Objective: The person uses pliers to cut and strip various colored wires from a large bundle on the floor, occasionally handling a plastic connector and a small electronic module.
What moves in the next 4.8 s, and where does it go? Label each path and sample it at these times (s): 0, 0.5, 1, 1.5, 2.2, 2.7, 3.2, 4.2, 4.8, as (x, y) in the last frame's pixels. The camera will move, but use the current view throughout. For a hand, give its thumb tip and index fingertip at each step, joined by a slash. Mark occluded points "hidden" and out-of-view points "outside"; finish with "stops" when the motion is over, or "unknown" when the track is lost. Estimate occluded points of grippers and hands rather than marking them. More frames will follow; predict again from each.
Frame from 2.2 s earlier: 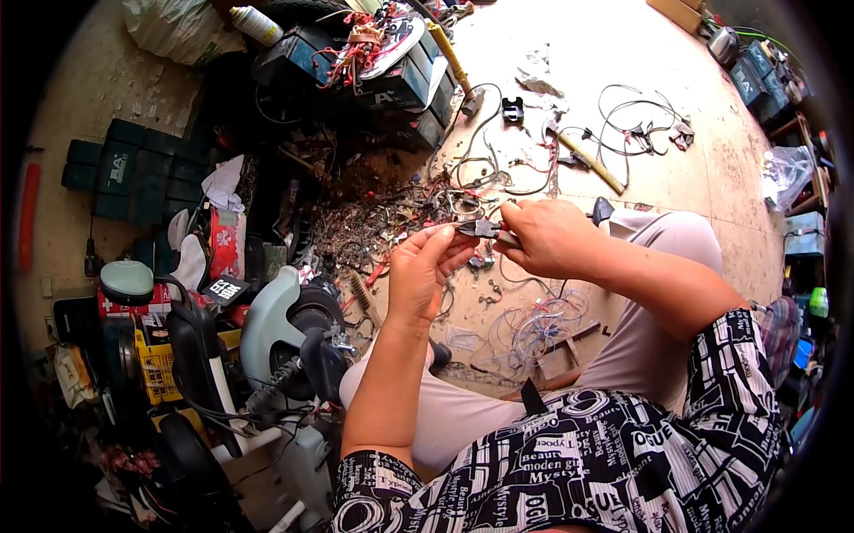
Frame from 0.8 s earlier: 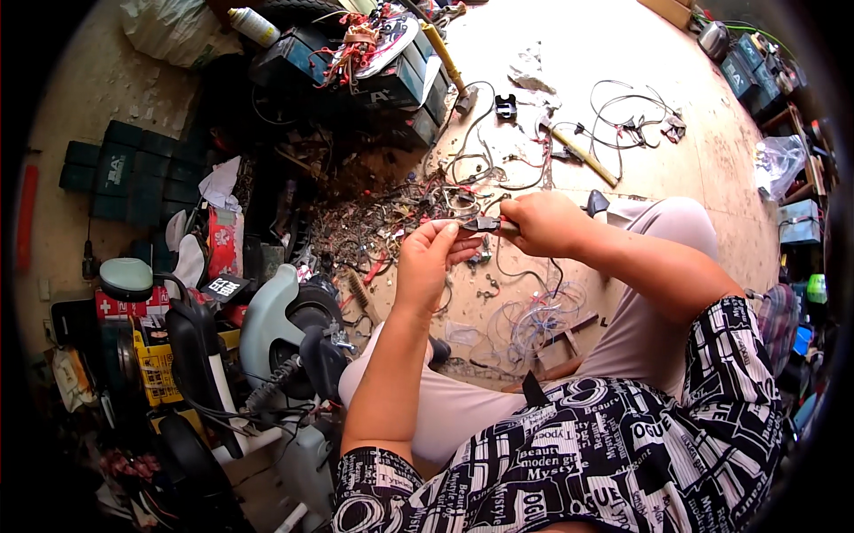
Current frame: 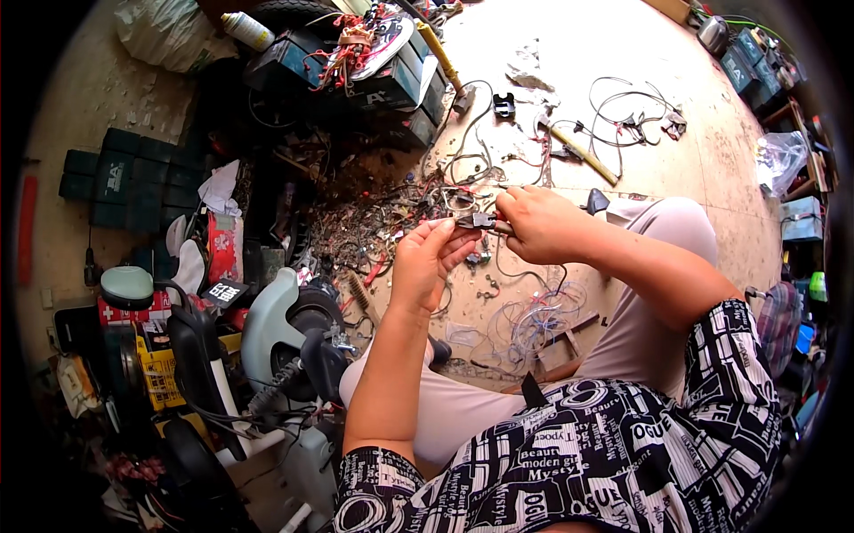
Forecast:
pliers with brown handles: (490, 223) (489, 222) (488, 221) (491, 223) (489, 228) (493, 227) (494, 226) (513, 210) (519, 191)
power cord with red inner wires and black plug: (455, 224) (454, 225) (454, 223) (456, 223) (455, 228) (463, 228) (469, 230) (475, 245) (483, 224)
right hand: (513, 232)/(513, 214) (511, 235)/(514, 216) (510, 235)/(513, 215) (510, 237)/(516, 219) (504, 242)/(516, 230) (503, 239)/(515, 229) (508, 237)/(518, 227) (495, 227)/(500, 234) (499, 204)/(499, 213)

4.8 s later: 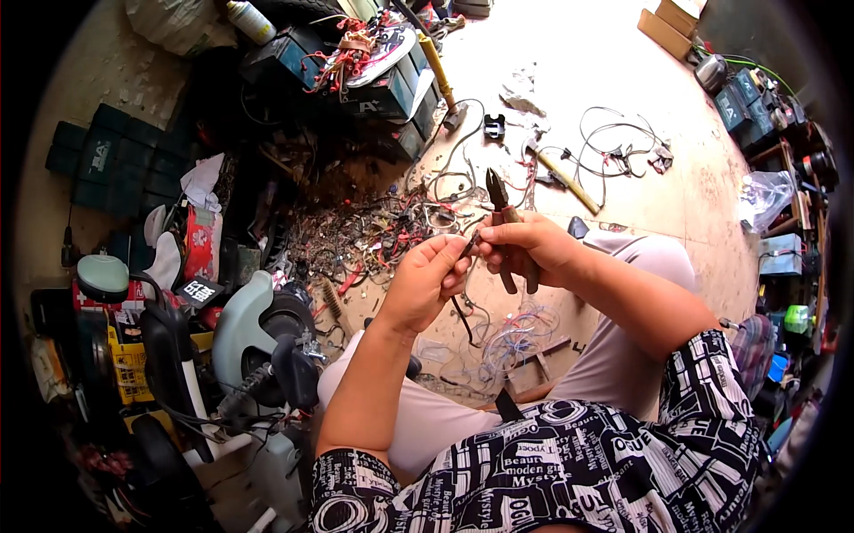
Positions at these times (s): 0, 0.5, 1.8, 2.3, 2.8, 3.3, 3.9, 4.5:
pliers with brown handles: (506, 220) (504, 213) (492, 204) (486, 176) (513, 149) (488, 162) (483, 171) (480, 178)
power cord with red inner wires and black plug: (467, 249) (464, 234) (476, 229) (469, 215) (520, 274) (506, 273) (514, 273) (474, 229)
left hand: (457, 241)/(472, 250) (459, 224)/(456, 221) (462, 211)/(472, 232) (454, 190)/(467, 218) (478, 193)/(485, 222) (432, 186)/(454, 210) (450, 182)/(451, 183) (450, 176)/(456, 182)
right hand: (485, 231)/(484, 239) (488, 226)/(485, 231) (473, 218)/(476, 222) (465, 176)/(468, 194) (478, 161)/(480, 174) (463, 171)/(470, 185) (467, 169)/(468, 193) (457, 183)/(459, 192)

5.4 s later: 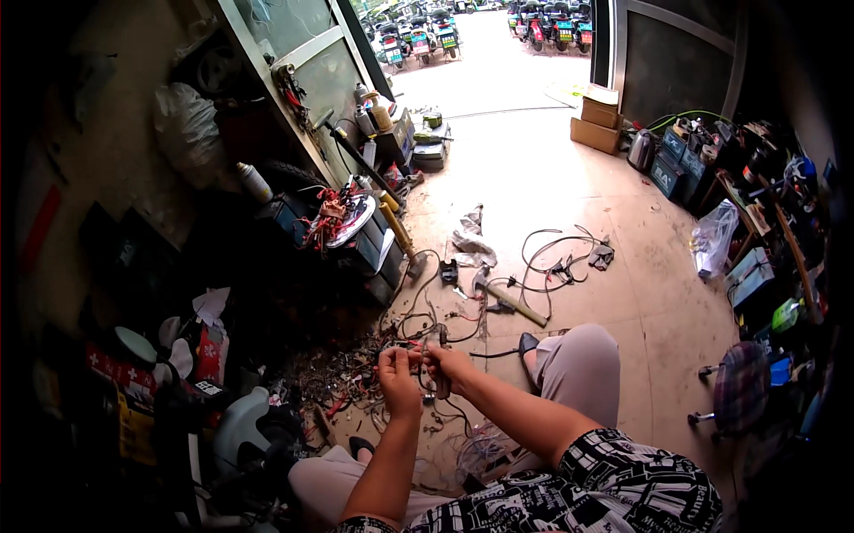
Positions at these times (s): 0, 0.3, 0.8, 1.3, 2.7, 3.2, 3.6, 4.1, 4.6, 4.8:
pliers with brown handles: (438, 357) (463, 358) (458, 373) (462, 372) (488, 260) (440, 248) (441, 350) (436, 356) (444, 369) (448, 369)
power cord with red inner wires and black plug: (416, 354) (436, 353) (425, 369) (428, 375) (452, 380) (414, 393) (411, 384) (421, 395) (447, 398) (451, 394)
left hand: (402, 351)/(406, 352) (423, 347)/(427, 347) (404, 361)/(411, 361) (407, 369)/(414, 370) (397, 455)/(400, 457) (397, 434)/(392, 431) (403, 401)/(412, 402) (415, 412)/(420, 392) (436, 400)/(437, 397) (440, 394)/(446, 401)
right hand: (428, 345)/(425, 354) (446, 354)/(441, 359) (442, 371)/(438, 374) (441, 368)/(443, 375) (494, 266)/(493, 265) (429, 254)/(439, 257) (425, 343)/(428, 355) (420, 352)/(421, 361) (436, 363)/(432, 376) (435, 368)/(432, 378)

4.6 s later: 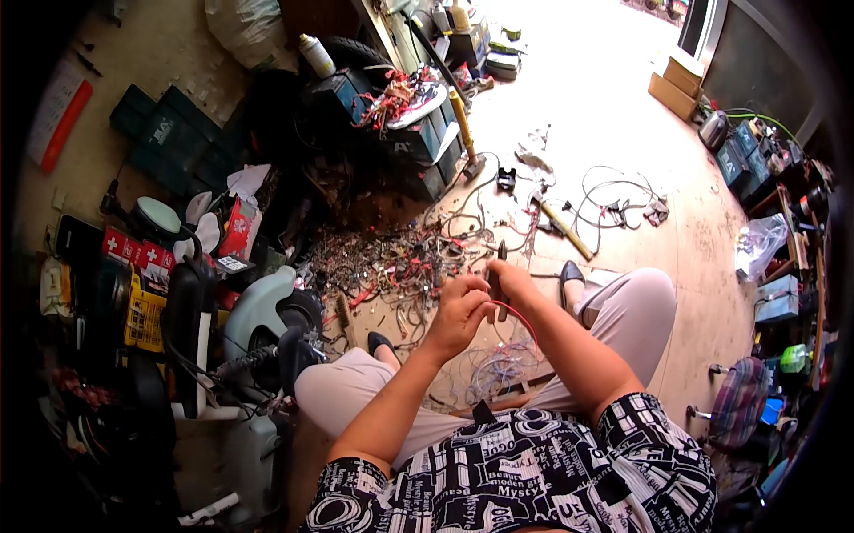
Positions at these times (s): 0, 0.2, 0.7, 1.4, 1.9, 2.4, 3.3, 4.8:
pliers with brown handles: (498, 273) (498, 275) (503, 263) (508, 282) (565, 220) (611, 165) (643, 143) (487, 210)
power cord with red inner wires and black plug: (496, 304) (499, 302) (488, 287) (495, 295) (488, 274) (519, 277) (587, 196) (442, 218)
left hand: (490, 303)/(491, 300) (494, 297)/(497, 307) (493, 294)/(491, 304) (488, 300)/(495, 313) (483, 258)/(485, 281) (450, 319)/(449, 353) (326, 335)/(309, 327) (387, 278)/(401, 287)
right hand: (490, 265)/(484, 278) (485, 271)/(479, 281) (487, 253)/(483, 258) (494, 271)/(488, 277) (494, 255)/(491, 256) (604, 169)/(602, 173) (635, 135)/(633, 140) (464, 208)/(464, 218)

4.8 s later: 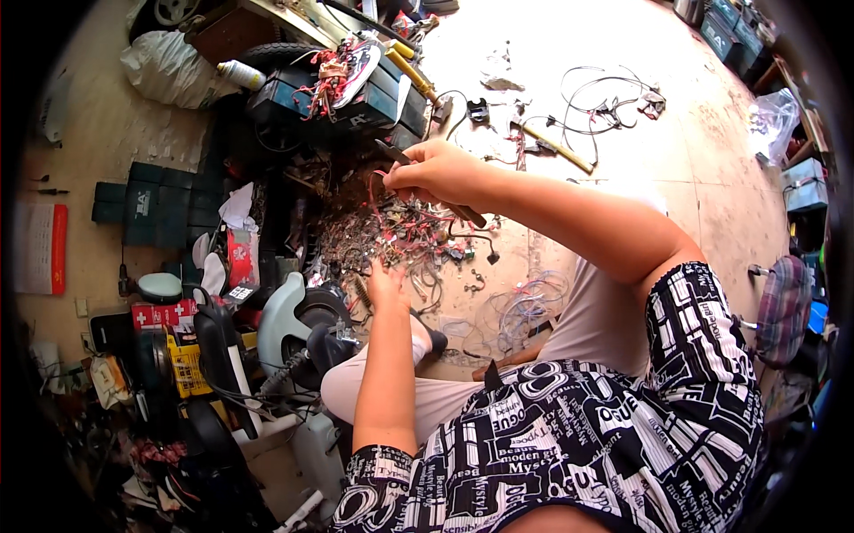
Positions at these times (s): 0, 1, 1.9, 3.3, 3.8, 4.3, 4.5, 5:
pliers with brown handles: (420, 173) (493, 190) (488, 139) (708, 61) (671, 78) (513, 190) (471, 224) (508, 185)
power cord with red inner wires and black plug: (374, 200) (446, 193) (500, 183) hidden (373, 229) (407, 217) (397, 184) (415, 223)
long black cable sheath: hidden hidden hidden hidden (632, 79) (624, 160) stops
left hand: (376, 257)/(392, 262) (392, 193)/(410, 184) (482, 153)/(483, 173) (256, 381)/(261, 408) (287, 266)/(315, 281) (337, 207)/(385, 233) (296, 211)/(350, 235) (286, 279)/(316, 283)
right hand: (392, 182)/(400, 190) (465, 176)/(471, 194) (479, 117)/(475, 122) (704, 32)/(704, 39) (654, 54)/(657, 64) (499, 203)/(479, 194) (452, 231)/(426, 205) (492, 189)/(469, 160)

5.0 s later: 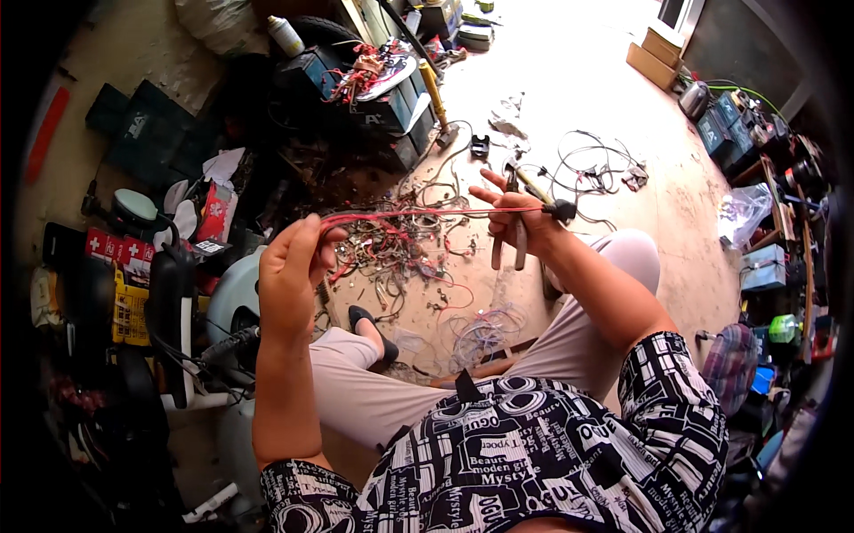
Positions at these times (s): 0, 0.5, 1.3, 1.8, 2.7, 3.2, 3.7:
pliers with brown handles: (510, 207) (518, 210) (501, 257) (495, 254) (485, 233) (475, 248) (471, 243)
power cord with red inner wires and black plug: (434, 212) (447, 266) (481, 278) (476, 246) (433, 209) (448, 220) (448, 220)
left hand: (308, 221)/(335, 236) (372, 315)/(380, 328) (467, 318)/(462, 325) (479, 252)/(484, 253) (433, 211)/(435, 209) (445, 222)/(446, 222) (444, 224)/(443, 222)
right hand: (498, 204)/(479, 178) (516, 195)/(493, 187) (472, 240)/(481, 244) (476, 236)/(479, 243) (476, 241)/(467, 242) (470, 258)/(460, 255) (470, 252)/(460, 251)

